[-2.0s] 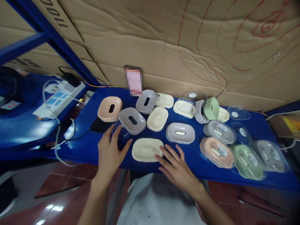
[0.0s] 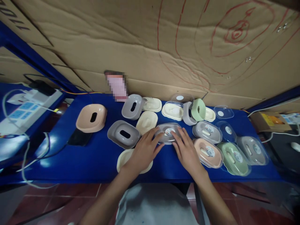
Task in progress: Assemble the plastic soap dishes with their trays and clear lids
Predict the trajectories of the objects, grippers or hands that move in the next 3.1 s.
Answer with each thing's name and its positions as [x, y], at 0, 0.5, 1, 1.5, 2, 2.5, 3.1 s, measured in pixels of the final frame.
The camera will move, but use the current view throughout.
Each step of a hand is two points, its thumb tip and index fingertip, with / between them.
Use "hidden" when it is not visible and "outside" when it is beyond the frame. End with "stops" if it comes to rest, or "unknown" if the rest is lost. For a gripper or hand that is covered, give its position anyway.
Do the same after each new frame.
lavender slotted soap tray: [169, 134] [169, 134] [175, 136] [177, 134] stops
clear plastic lid: [169, 133] [169, 133] [175, 134] [177, 132] stops
gray-purple slotted soap tray: [124, 134] [124, 134] [124, 134] [134, 145] [148, 140] [152, 132] [144, 153]
cream soap dish base: [133, 161] [133, 161] [136, 162] [125, 172] [135, 169] [138, 163] [143, 156]
left hand: [163, 144]/[164, 134] [164, 143]/[166, 133] [140, 174]/[143, 160] [119, 188]/[124, 177] [132, 178]/[135, 164] [134, 174]/[136, 158] [134, 167]/[139, 164]
right hand: [174, 145]/[171, 131] [173, 145]/[174, 131] [171, 150]/[172, 136] [143, 149]/[142, 147] [158, 157]/[155, 146] [146, 147]/[149, 139] [160, 165]/[146, 162]

